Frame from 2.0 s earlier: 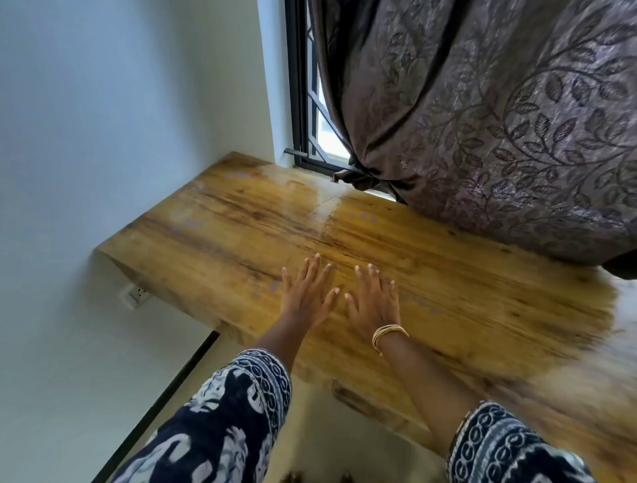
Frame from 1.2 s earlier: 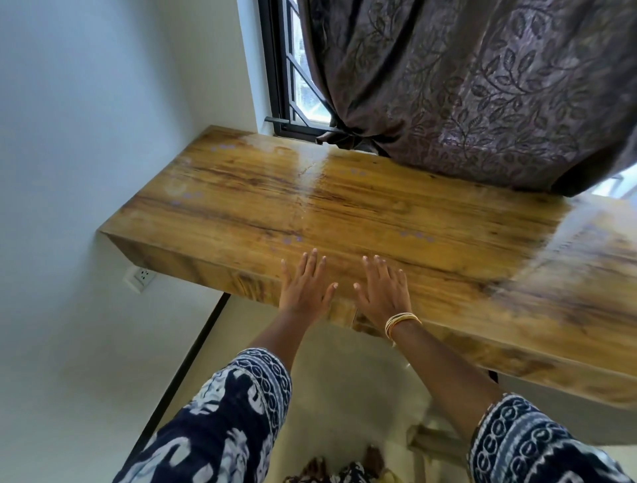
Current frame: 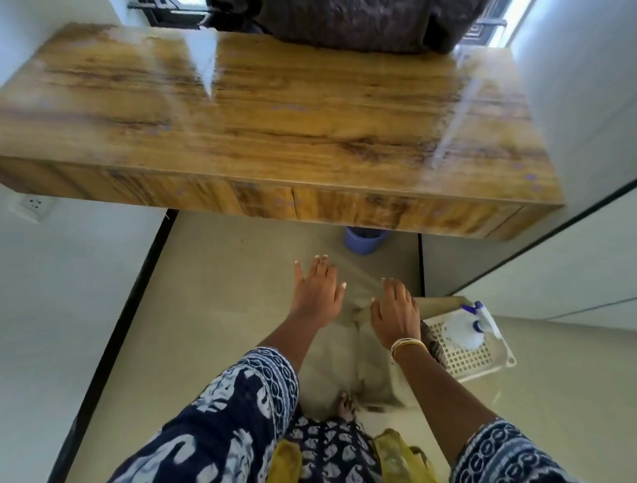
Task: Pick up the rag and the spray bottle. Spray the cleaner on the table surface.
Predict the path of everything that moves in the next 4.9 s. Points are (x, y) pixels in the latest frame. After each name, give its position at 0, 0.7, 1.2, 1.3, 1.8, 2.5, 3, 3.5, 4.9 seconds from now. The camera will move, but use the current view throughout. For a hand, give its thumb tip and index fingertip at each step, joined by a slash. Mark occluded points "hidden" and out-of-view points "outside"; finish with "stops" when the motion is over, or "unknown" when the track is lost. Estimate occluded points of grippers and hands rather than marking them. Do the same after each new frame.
brown plaid rag: (431, 344) (431, 344) (419, 336) (418, 334) (383, 292) (372, 292) (362, 289) (343, 252) (71, 62)
white spray bottle with blue trigger: (466, 329) (466, 329) (466, 329) (466, 329) (466, 329) (466, 329) (466, 324) (388, 273) (188, 116)
left hand: (341, 283)/(330, 267) (367, 304)/(362, 287) (356, 303)/(351, 288) (356, 301)/(352, 288) (388, 268)/(392, 286) (369, 280)/(372, 281) (360, 275)/(362, 272) (341, 229)/(341, 235) (83, 48)/(106, 59)
right hand: (374, 306)/(385, 287) (412, 333)/(419, 325) (412, 343)/(430, 343) (416, 343)/(428, 342) (386, 284)/(380, 291) (452, 327)/(477, 339) (467, 319)/(477, 329) (389, 255)/(388, 252) (142, 64)/(143, 70)

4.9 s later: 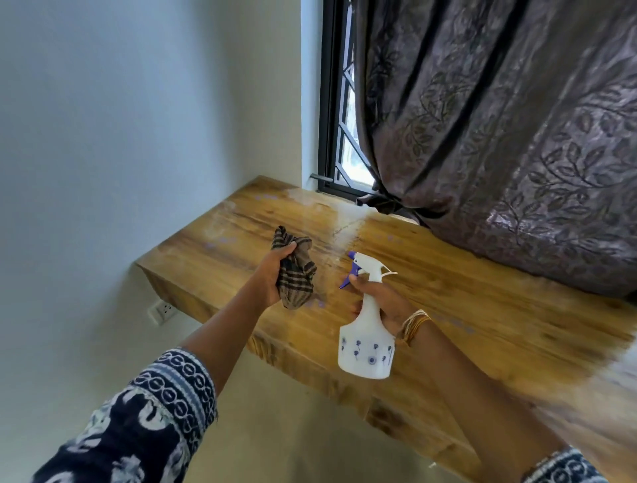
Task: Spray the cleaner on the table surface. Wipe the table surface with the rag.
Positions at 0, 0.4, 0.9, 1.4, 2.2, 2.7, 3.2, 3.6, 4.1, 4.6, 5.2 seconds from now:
brown plaid rag: (295, 271) (292, 242) (279, 224) (279, 221) (277, 216) (280, 213) (291, 218) (324, 228) (346, 241) (338, 249) (296, 248)
white spray bottle with blue trigger: (366, 329) (353, 301) (332, 281) (333, 276) (339, 275) (341, 273) (349, 280) (404, 267) (424, 263) (424, 265) (426, 276)
left hand: (298, 245)/(308, 251) (288, 218)/(302, 223) (276, 198)/(295, 211) (277, 197)/(295, 209) (274, 191)/(292, 203) (277, 189)/(296, 201) (290, 194)/(307, 207) (324, 204)/(340, 218) (351, 226)/(357, 232) (344, 234)/(348, 240) (296, 229)/(307, 238)
right hand: (348, 278)/(341, 277) (335, 245)/(327, 248) (308, 214)/(303, 224) (304, 210)/(303, 219) (305, 209)/(304, 216) (309, 206)/(308, 212) (328, 211)/(326, 215) (400, 202)/(401, 210) (421, 211)/(419, 225) (412, 244)/(431, 249) (293, 236)/(294, 240)

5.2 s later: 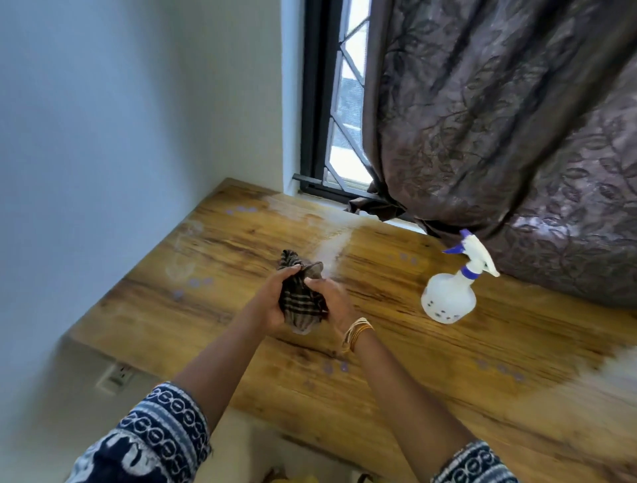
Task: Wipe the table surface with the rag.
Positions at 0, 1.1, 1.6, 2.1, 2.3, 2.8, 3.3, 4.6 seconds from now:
brown plaid rag: (302, 296) (233, 259) (233, 250) (220, 236) (208, 248) (282, 211) (222, 208) (176, 241)
left hand: (300, 269)/(314, 279) (167, 303)/(144, 285) (177, 306)/(142, 284) (177, 306)/(142, 284) (176, 305)/(142, 283) (168, 267)/(153, 249) (165, 272)/(157, 254) (165, 271)/(159, 253)
right hand: (298, 281)/(297, 283) (228, 269)/(233, 251) (240, 257)/(241, 245) (225, 253)/(220, 239) (225, 261)/(213, 251) (275, 223)/(281, 212) (233, 224)/(224, 209) (202, 243)/(184, 241)

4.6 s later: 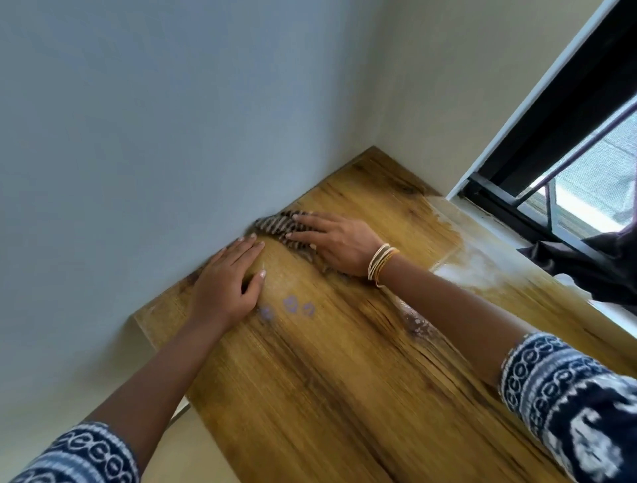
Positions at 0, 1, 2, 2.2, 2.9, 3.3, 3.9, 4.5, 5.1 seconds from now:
brown plaid rag: (286, 228) (335, 181) (406, 200) (312, 221) (352, 218) (477, 234) (281, 236) (281, 267) (373, 241)
left hand: (261, 271)/(261, 240) (261, 270)/(260, 240) (260, 270)/(260, 240) (260, 270)/(260, 239) (260, 268)/(260, 238) (260, 269)/(260, 239) (234, 301)/(229, 271) (237, 370)/(177, 338) (215, 388)/(157, 343)
right hand: (317, 243)/(295, 229) (347, 191)/(340, 179) (377, 217)/(384, 201) (330, 242)/(325, 224) (340, 248)/(345, 226) (471, 254)/(474, 236) (297, 263)/(287, 245) (274, 310)/(277, 284) (350, 260)/(361, 238)

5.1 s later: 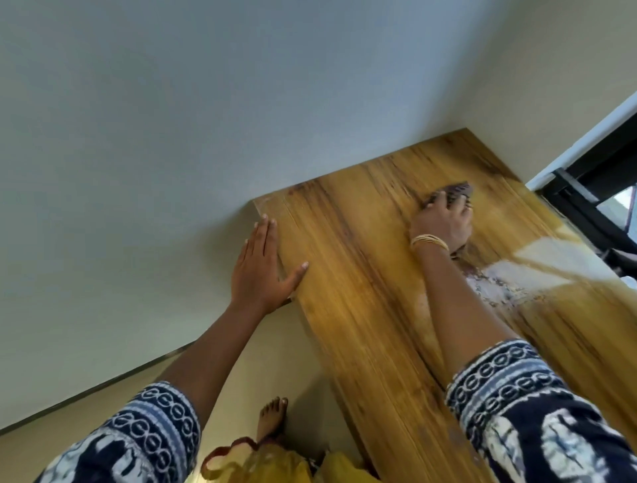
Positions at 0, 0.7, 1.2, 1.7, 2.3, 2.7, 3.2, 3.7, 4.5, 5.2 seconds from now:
brown plaid rag: (453, 196) (385, 173) (292, 191) (271, 218) (361, 227) (458, 228) (338, 304) (523, 244) (538, 240) (530, 225)
left hand: (305, 262)/(270, 221) (236, 257)/(232, 226) (242, 251)/(243, 225) (243, 238)/(245, 216) (280, 236)/(278, 206) (279, 235)/(278, 206) (327, 256)/(325, 223) (417, 262)/(413, 230) (418, 263)/(420, 236) (418, 262)/(420, 235)
right hand: (428, 207)/(440, 194) (354, 192)/(362, 174) (313, 214)/(304, 195) (296, 248)/(285, 228) (351, 273)/(351, 252) (459, 258)/(463, 239) (360, 337)/(345, 315) (494, 266)/(496, 246) (510, 265)/(513, 249) (516, 236)/(520, 222)

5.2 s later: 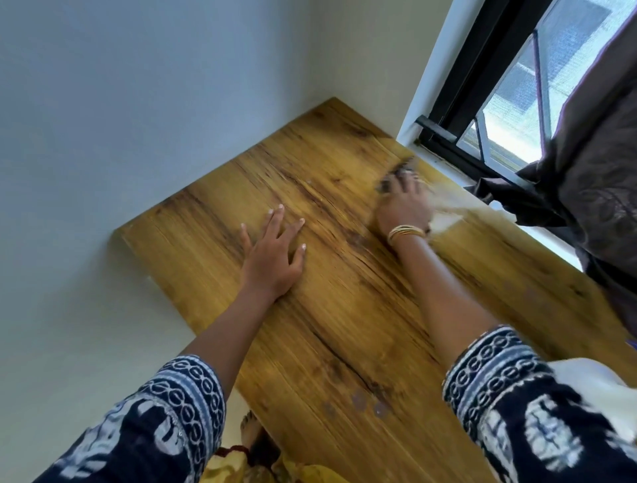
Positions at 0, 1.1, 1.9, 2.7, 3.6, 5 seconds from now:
brown plaid rag: (398, 179) (300, 173) (221, 244) (263, 294) (321, 307) (427, 278)
left hand: (302, 244)/(299, 218) (301, 247)/(297, 217) (159, 264)/(141, 245) (233, 312)/(230, 280) (293, 337)/(298, 305) (294, 343)/(310, 316)
right hand: (388, 193)/(391, 178) (323, 189)/(311, 179) (263, 251)/(250, 242) (310, 300)/(293, 289) (350, 338)/(331, 318) (421, 309)/(417, 280)

